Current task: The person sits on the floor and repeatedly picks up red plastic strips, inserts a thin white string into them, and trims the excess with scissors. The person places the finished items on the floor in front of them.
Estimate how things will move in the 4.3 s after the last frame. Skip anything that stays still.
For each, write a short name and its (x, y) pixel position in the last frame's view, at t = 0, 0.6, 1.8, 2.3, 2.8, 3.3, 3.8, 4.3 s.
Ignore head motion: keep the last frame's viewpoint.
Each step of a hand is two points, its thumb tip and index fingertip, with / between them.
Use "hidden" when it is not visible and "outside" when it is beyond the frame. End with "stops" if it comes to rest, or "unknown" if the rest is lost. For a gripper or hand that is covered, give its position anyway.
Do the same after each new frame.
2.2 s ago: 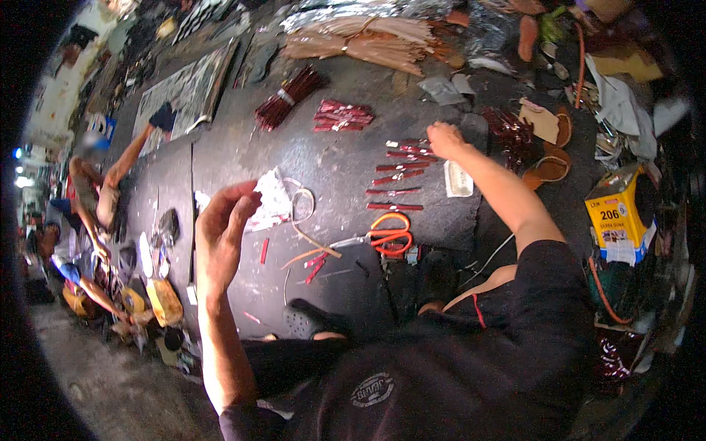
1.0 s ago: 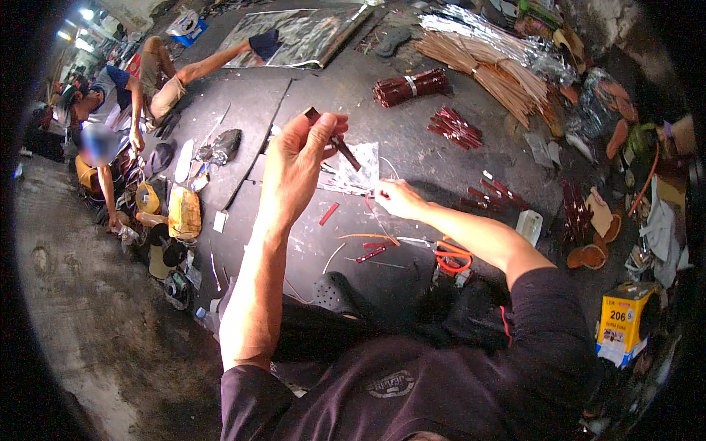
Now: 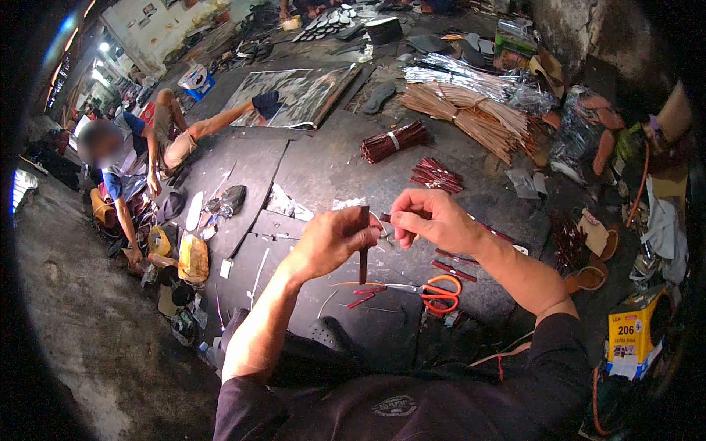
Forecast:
dark red strap with metal ornament: (364, 245) (346, 227) (373, 204) (378, 208) (377, 207) (372, 211) (373, 216) (373, 220)
thin red strip with tan backing: (382, 224) (390, 229) hidden (416, 237) (419, 245) (415, 235) (419, 240) (418, 247)
left hand: (374, 234)/(374, 223) (358, 210)/(355, 209) (350, 196)/(374, 197) (356, 200)/(377, 198) (368, 206)/(373, 198) (360, 204)/(368, 201) (368, 216)/(370, 208) (369, 218)/(375, 201)
right hand: (399, 215)/(395, 219) (410, 186)/(404, 177) (392, 212)/(390, 215) (388, 210)/(391, 214) (394, 214)/(400, 219) (398, 214)/(404, 222) (396, 218)/(401, 228) (396, 220)/(401, 228)

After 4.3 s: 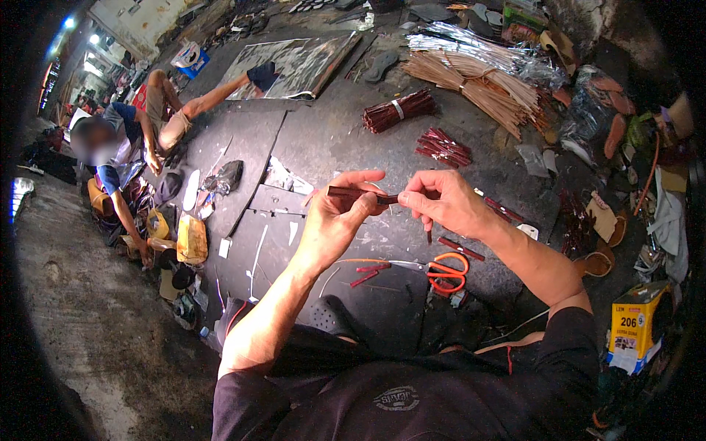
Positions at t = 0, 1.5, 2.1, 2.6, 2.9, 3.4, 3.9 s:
dark red strap with metal ornament: (378, 197) (299, 124) (327, 133) (340, 141) (339, 143) (355, 156) (398, 178)
thin red strip with tan backing: (427, 226) (337, 175) (361, 181) (367, 181) (371, 190) (387, 251) (387, 251)
orange-handled scissors: (430, 269) (443, 262) (415, 229) (418, 226) (424, 221) (432, 273) (435, 282)
left hand: (373, 195)/(380, 176) (284, 141)/(285, 113) (317, 148)/(320, 119) (331, 154)/(336, 129) (335, 151)/(337, 127) (340, 154)/(344, 145) (393, 179)/(391, 170)
right hand: (403, 197)/(408, 206) (449, 265)/(449, 252) (451, 247)/(412, 232) (437, 243)/(414, 236) (430, 254)/(423, 228) (440, 279)/(446, 266) (411, 190)/(412, 178)

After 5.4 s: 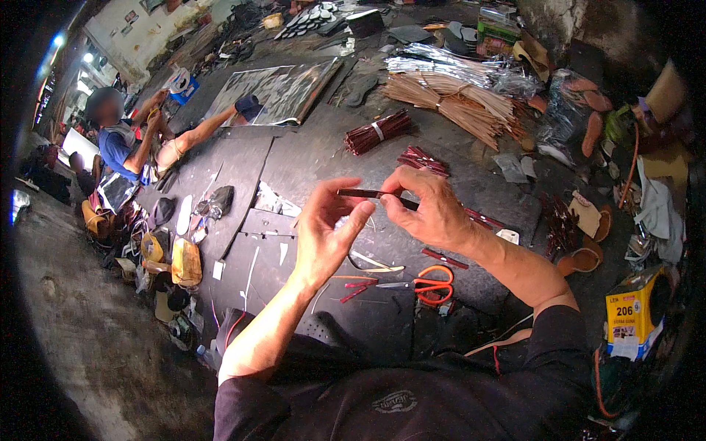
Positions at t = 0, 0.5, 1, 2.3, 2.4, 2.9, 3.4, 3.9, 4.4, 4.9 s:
dark red strap with metal ornament: (378, 195) (362, 203) (367, 204) (369, 177) (370, 179) (366, 173) (365, 179) (364, 200) (372, 203) (375, 217)
left hand: (365, 202)/(363, 193) (358, 203)/(350, 194) (359, 208)/(360, 194) (338, 197)/(348, 193) (338, 198)/(348, 194) (339, 195)/(348, 197) (340, 197)/(347, 196) (347, 189)/(350, 190) (371, 210)/(368, 209) (375, 217)/(366, 219)
right hand: (386, 203)/(388, 193) (369, 204)/(367, 197) (394, 201)/(388, 187) (404, 194)/(386, 196) (404, 196)/(385, 197) (399, 195)/(381, 199) (396, 198)/(378, 198) (396, 203)/(382, 207) (384, 204)/(383, 202) (381, 212)/(385, 209)

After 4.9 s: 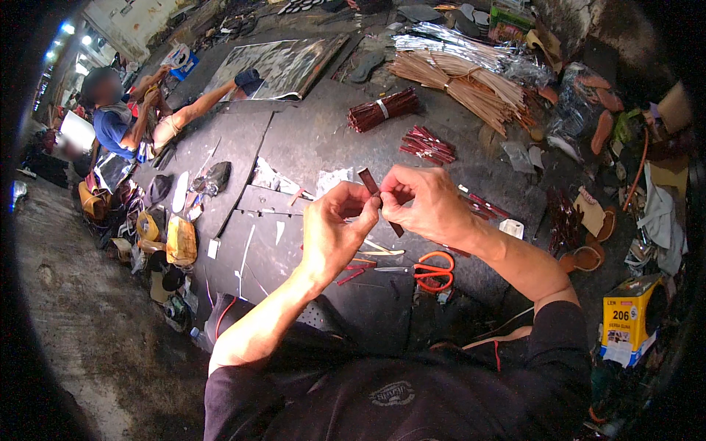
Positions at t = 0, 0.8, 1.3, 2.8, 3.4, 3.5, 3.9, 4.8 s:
dark red strap with metal ornament: (379, 200) (358, 170) (382, 155) hidden hidden hidden hidden hidden
dark red strap with metal ornament: hidden hidden hidden (450, 218) (450, 218) (453, 219) (408, 207) (291, 162)
thin red strip with tan backing: (378, 249) (378, 249) (378, 249) (378, 249) (378, 249) (378, 249) (378, 249) (357, 245)
left hand: (379, 200)/(370, 202) (355, 175)/(354, 161) (347, 175)/(355, 169) (357, 207)/(358, 190) (335, 215)/(335, 200) (337, 215)/(337, 201) (373, 236)/(366, 227) (284, 153)/(290, 146)
right hand: (385, 195)/(390, 192) (398, 179)/(389, 179) (412, 168)/(409, 167) (440, 239)/(444, 233) (454, 228)/(458, 223) (457, 237)/(461, 228) (428, 218)/(431, 213) (367, 241)/(364, 233)

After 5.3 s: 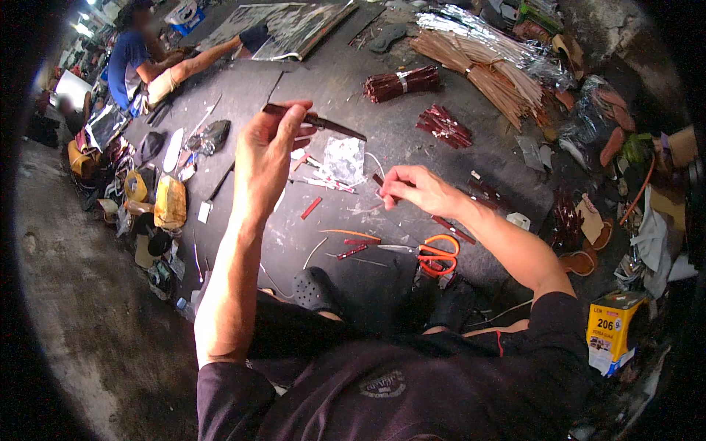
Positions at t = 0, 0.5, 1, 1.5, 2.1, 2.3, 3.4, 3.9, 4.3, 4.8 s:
dark red strap with metal ornament: (317, 120) (389, 144) (422, 191) (442, 213) (410, 193) (402, 147) (408, 151) (406, 156) (403, 160) (400, 161)
thin red strip with tan backing: (379, 171) (461, 198) (454, 173) (446, 165) (510, 155) (488, 166) hidden (427, 201) (469, 211) (434, 196)
left hand: (301, 109)/(309, 105) (376, 139)/(386, 136) (420, 179)/(416, 148) (439, 188)/(435, 181) (411, 173)/(410, 160) (384, 136)/(393, 130) (385, 143)/(404, 143) (400, 154)/(402, 150) (394, 154)/(398, 150) (394, 157)/(396, 151)
right hand: (387, 189)/(386, 196) (452, 164)/(440, 171) (461, 118)/(446, 119) (468, 105)/(453, 103) (537, 93)/(525, 86) (486, 146)/(473, 145) (422, 159)/(420, 166) (424, 161)/(422, 171) (431, 168)/(431, 176) (425, 169)/(429, 177)

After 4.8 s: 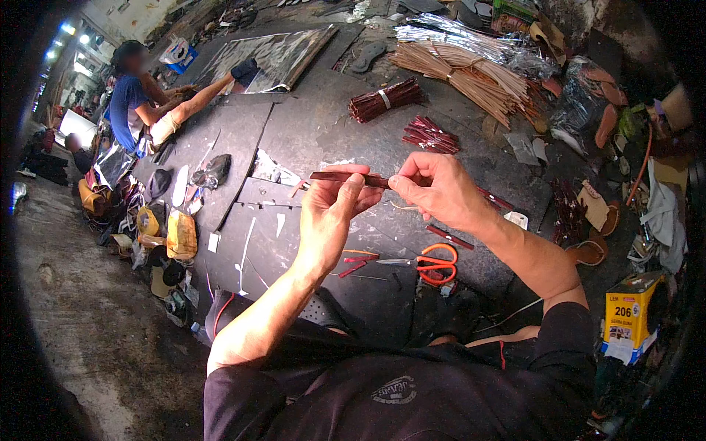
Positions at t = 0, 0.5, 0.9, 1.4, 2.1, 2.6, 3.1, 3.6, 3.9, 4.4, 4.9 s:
dark red strap with metal ornament: (363, 179) (354, 175) (353, 176) (327, 141) (299, 148) (317, 153) (327, 161) (316, 156) (344, 182) (328, 157) (293, 134)
thin red strip with tan backing: (406, 207) (378, 192) (374, 183) (353, 206) (372, 186) (356, 169) (340, 153) (331, 178) (366, 189) (362, 200) (298, 170)
orange-handled scissors: (419, 262) (419, 262) (419, 262) (419, 262) (441, 233) (407, 211) (403, 207) (405, 205) (419, 168) (387, 184) (382, 217)
left hand: (358, 176)/(363, 169) (363, 177)/(353, 161) (361, 180)/(351, 167) (317, 149)/(309, 134) (298, 145)/(300, 140) (307, 153)/(311, 149) (319, 161)/(324, 155) (313, 154)/(316, 149) (341, 169)/(347, 171) (331, 158)/(329, 150) (272, 141)/(287, 118)
right hand: (392, 183)/(400, 189) (387, 185)/(392, 189) (382, 199)/(389, 188) (401, 248)/(402, 229) (442, 239)/(446, 234) (412, 243)/(416, 215) (401, 242)/(421, 195) (407, 238)/(421, 192) (401, 197)/(409, 181) (374, 217)/(380, 200) (404, 243)/(376, 230)

